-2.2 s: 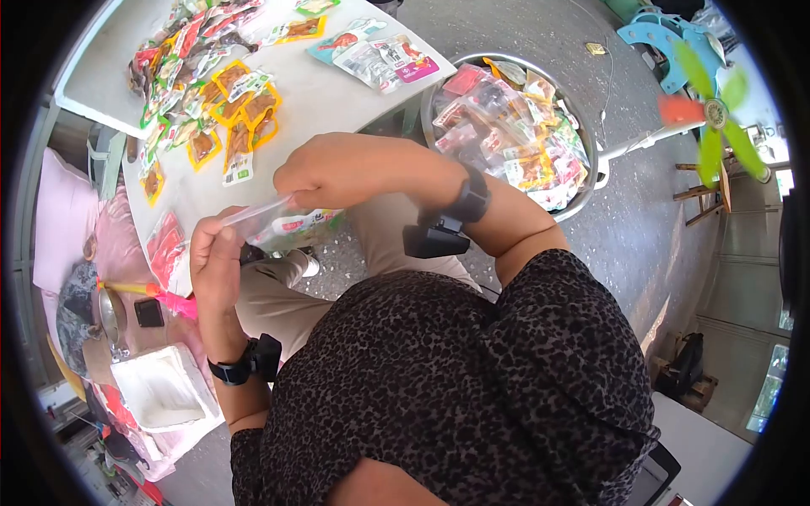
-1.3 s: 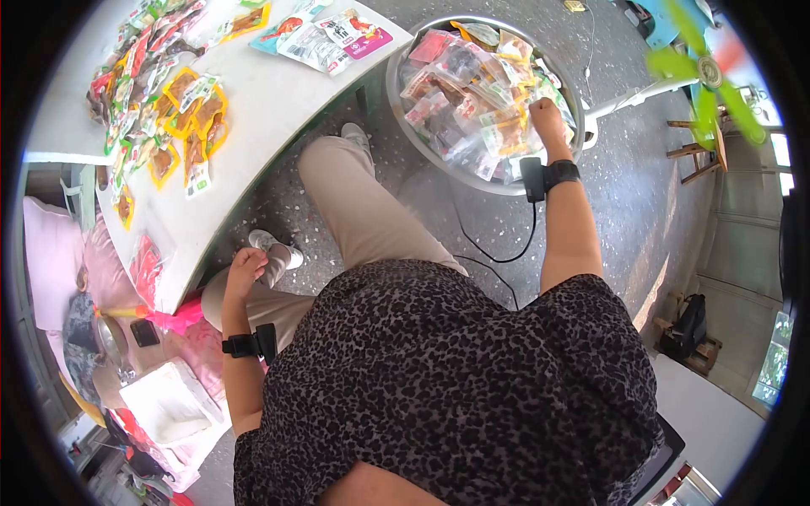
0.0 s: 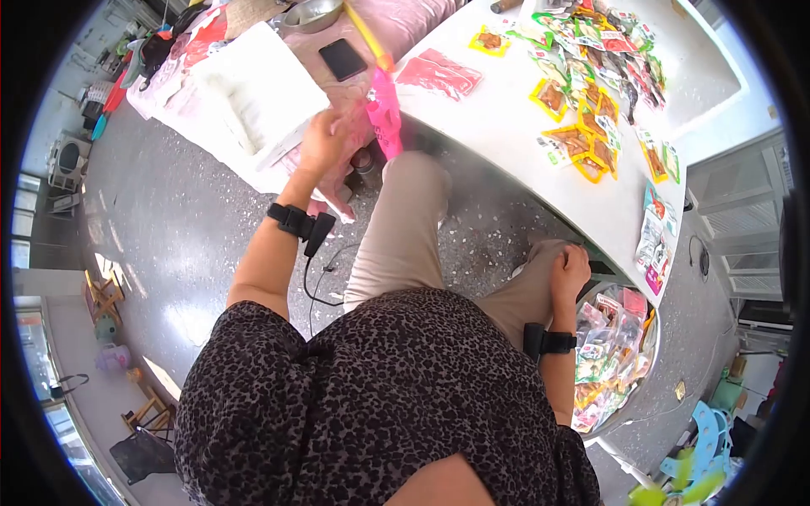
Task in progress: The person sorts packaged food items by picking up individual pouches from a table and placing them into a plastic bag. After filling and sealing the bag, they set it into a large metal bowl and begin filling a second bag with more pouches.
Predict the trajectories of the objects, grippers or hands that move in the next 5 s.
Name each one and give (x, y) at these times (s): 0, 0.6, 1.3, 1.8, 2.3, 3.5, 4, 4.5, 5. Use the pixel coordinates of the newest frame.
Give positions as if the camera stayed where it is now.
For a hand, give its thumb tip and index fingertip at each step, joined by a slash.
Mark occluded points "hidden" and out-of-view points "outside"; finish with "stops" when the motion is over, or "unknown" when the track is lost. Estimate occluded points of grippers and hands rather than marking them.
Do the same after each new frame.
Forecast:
clear plastic zip bag: hidden hidden hidden (272, 105) (290, 95) (466, 190) (466, 186) (502, 99) (502, 118)
left hand: (344, 125)/(339, 117) (275, 116)/(267, 110) (267, 117)/(263, 117) (274, 106)/(266, 114) (301, 102)/(301, 102) (485, 213)/(484, 217) (489, 215)/(487, 211) (517, 136)/(524, 131) (519, 146)/(515, 145)
right hand: (562, 256)/(567, 247) (563, 256)/(567, 248) (558, 249)/(562, 242) (553, 246)/(557, 240) (553, 244)/(556, 238) (503, 209)/(496, 208) (495, 204)/(489, 204) (528, 145)/(529, 137) (556, 153)/(558, 145)

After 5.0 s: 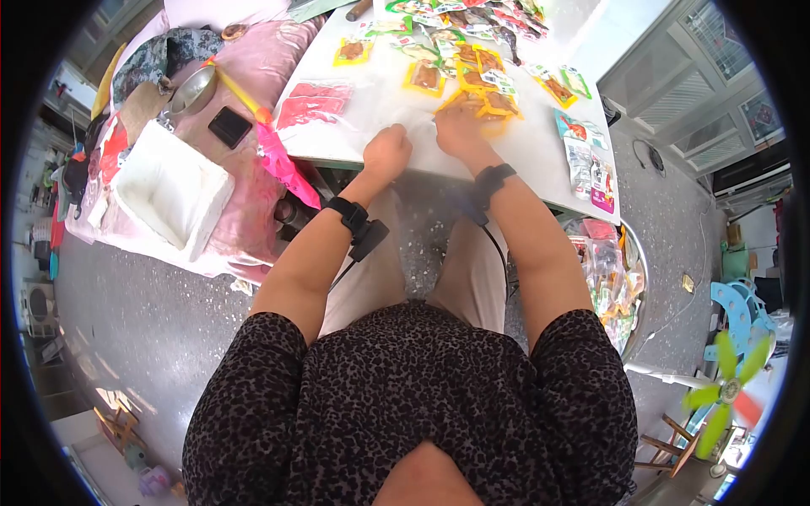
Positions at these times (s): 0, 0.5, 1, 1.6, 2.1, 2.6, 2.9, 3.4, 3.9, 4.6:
clear plastic zip bag: (377, 120) (383, 121) (385, 129) (399, 125) (401, 119) (395, 120) (394, 121) (396, 120) (394, 119) (398, 125)
yellow-edged food pouch: (461, 106) (490, 107) (474, 145) (458, 139) (404, 120) (397, 121) stops
yellow-edged food pouch: (495, 124) (495, 124) (495, 124) (495, 124) (495, 124) (495, 124) (488, 117) (474, 125) (473, 124) (483, 138)
yellow-edged food pouch: (501, 99) (501, 99) (501, 99) (501, 99) (501, 99) (501, 99) (501, 99) (500, 110) (498, 112) (491, 116)
left hand: (403, 139)/(400, 139) (412, 140)/(408, 138) (427, 138)/(424, 139) (440, 142)/(437, 141) (438, 143)/(433, 143) (429, 147)/(424, 147) (429, 148)/(424, 148) (428, 148)/(424, 149) (427, 147)/(423, 148) (464, 160)/(474, 139)
right hand: (446, 127)/(445, 119) (517, 106)/(514, 98) (513, 147)/(507, 140) (476, 150)/(474, 144) (443, 135)/(438, 141) (510, 136)/(514, 127) (501, 133)/(504, 127) (493, 130)/(498, 125) (503, 123)/(510, 124) (494, 165)/(495, 168)

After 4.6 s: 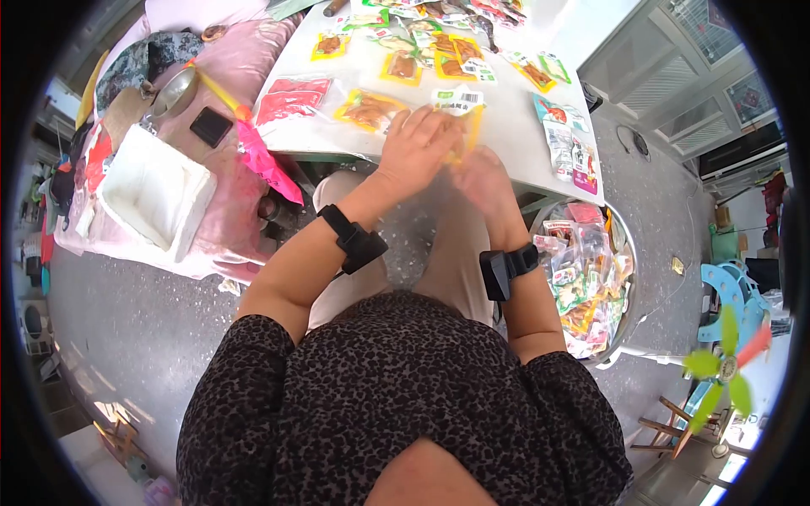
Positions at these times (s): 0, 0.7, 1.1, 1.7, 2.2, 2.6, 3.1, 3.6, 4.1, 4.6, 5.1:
clear plastic zip bag: (372, 111) (372, 112) (374, 115) (379, 122) (378, 124) (376, 122) (375, 124) (375, 129) (383, 132) stops
yellow-edged food pouch: (372, 111) (374, 111) (375, 112) (388, 112) (391, 112) (388, 109) (388, 112) (388, 115) (394, 116) stops
yellow-edged food pouch: (458, 120) (466, 162) (460, 149) (374, 134) (367, 128) (367, 127) (366, 128) (365, 131) (372, 137) (364, 137) (356, 138)
yellow-edged food pouch: (468, 102) (457, 107) (457, 107) (457, 107) (454, 105) (455, 108) (442, 116) (478, 121) (458, 154) (410, 143) (394, 132)
left hand: (439, 143)/(449, 121) (421, 152)/(411, 136) (402, 144)/(395, 143) (414, 147)/(409, 146) (406, 152)/(403, 148) (406, 158)/(402, 153) (408, 161)/(403, 153) (397, 155)/(392, 156) (415, 154)/(409, 154) (415, 168)/(410, 165) (406, 166)/(402, 161)
right hand: (471, 147)/(472, 150) (493, 167)/(491, 159) (480, 155)/(480, 146) (416, 140)/(412, 132) (443, 131)/(443, 128) (482, 91)/(498, 83) (466, 109)/(474, 103) (509, 124)/(504, 120) (485, 165)/(477, 156) (427, 178)/(418, 170) (416, 164)/(415, 161)

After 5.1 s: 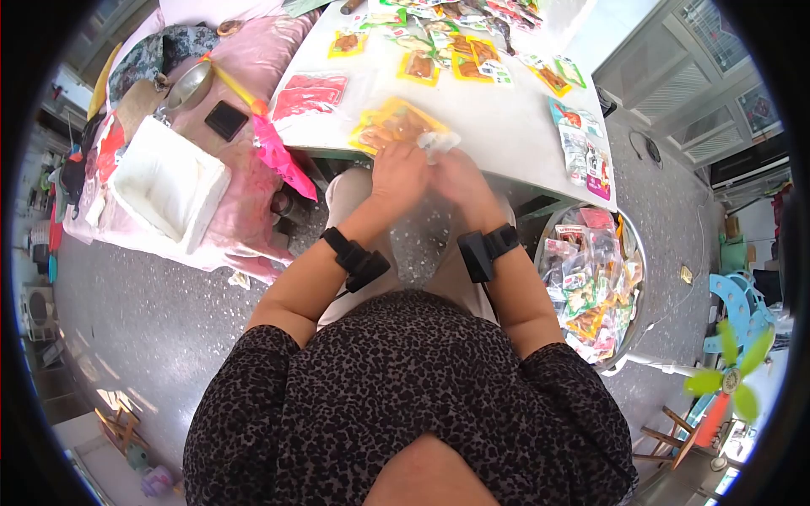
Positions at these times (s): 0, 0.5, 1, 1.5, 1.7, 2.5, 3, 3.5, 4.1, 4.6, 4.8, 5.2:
clear plastic zip bag: (401, 130) (396, 131) (400, 132) (415, 117) (432, 138) (406, 202) (559, 241) (602, 316) (592, 299) stops
yellow-edged food pouch: (411, 132) (402, 131) (406, 132) (417, 131) (437, 153) (478, 233) (592, 265) (610, 321) hidden hidden hidden hidden
left hand: (422, 166)/(419, 160) (419, 179)/(418, 162) (401, 175)/(404, 169) (388, 80)/(392, 83) (391, 93)/(396, 92) (449, 183)/(458, 182) (426, 190)/(431, 191) (407, 201)/(409, 201) (411, 203)/(413, 202) (443, 495)/outside outside (357, 244)/(377, 224)
right hand: (433, 164)/(431, 161) (439, 155)/(439, 159) (462, 146)/(460, 125) (476, 106)/(477, 108) (504, 116)/(503, 119) (502, 229)/(501, 220) (607, 269)/(607, 271) (637, 319)/(636, 322) (604, 285)/(602, 283) (506, 212)/(506, 204) (482, 216)/(483, 206) (483, 214)/(482, 208)

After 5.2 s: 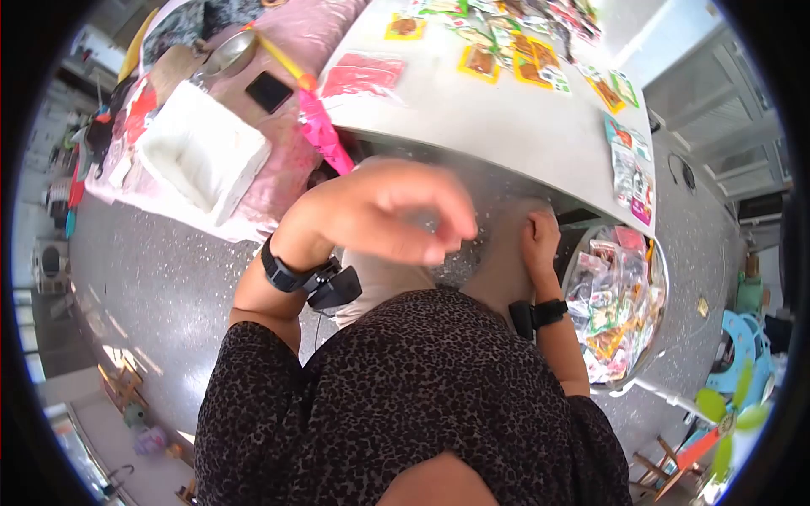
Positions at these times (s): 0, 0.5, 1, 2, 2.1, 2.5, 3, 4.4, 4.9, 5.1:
clear plastic zip bag: hidden hidden (214, 164) (412, 180) (411, 186) (412, 194) (411, 198) (444, 86) stops
left hand: (440, 259)/(464, 239) (215, 157)/(203, 153) (217, 169)/(214, 172) (442, 207)/(439, 213) (449, 211)/(448, 216) (448, 213)/(452, 218) (448, 224)/(447, 225) (469, 117)/(468, 116) stops
right hand: (531, 223)/(532, 217) (526, 220)/(527, 212) (527, 220)/(527, 213) (459, 200)/(453, 194) (460, 200)/(453, 196) (462, 204)/(453, 204) (455, 211)/(449, 209) (534, 79)/(538, 76) (529, 68)/(550, 62) (537, 68)/(546, 66)

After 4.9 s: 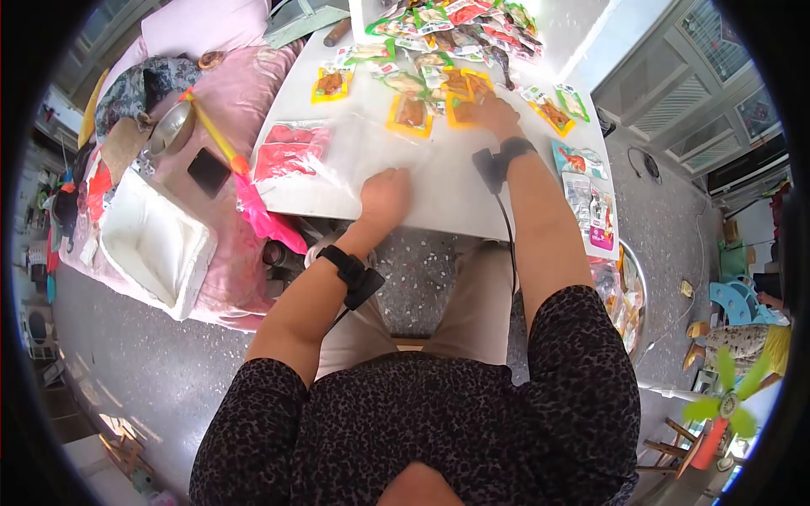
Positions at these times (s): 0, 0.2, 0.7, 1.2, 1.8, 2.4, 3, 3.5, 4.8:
clear plastic zip bag: (373, 154) (373, 155) (379, 159) (394, 168) (398, 173) (394, 163) (392, 162) (392, 161) (404, 185)
yellow-edged food pouch: (481, 89) (474, 89) (497, 144) (477, 198) (438, 184) (399, 163) (400, 163) (398, 160) (413, 170)
yellow-edged food pouch: (463, 113) (463, 113) (463, 113) (463, 113) (463, 113) (463, 113) (463, 137) (470, 140) (401, 190)
left hand: (403, 183)/(400, 184) (403, 184)/(400, 184) (414, 179)/(409, 178) (439, 190)/(433, 189) (441, 198)/(443, 186) (429, 193)/(427, 192) (428, 197)/(426, 197) (429, 196)/(426, 198) (451, 201)/(443, 200)
right hand: (464, 111)/(486, 97) (473, 107)/(483, 101) (525, 145)/(521, 143) (500, 194)/(498, 190) (473, 193)/(474, 186) (466, 144)/(473, 137) (466, 144)/(469, 123) (479, 158)/(489, 139) (453, 202)/(447, 190)

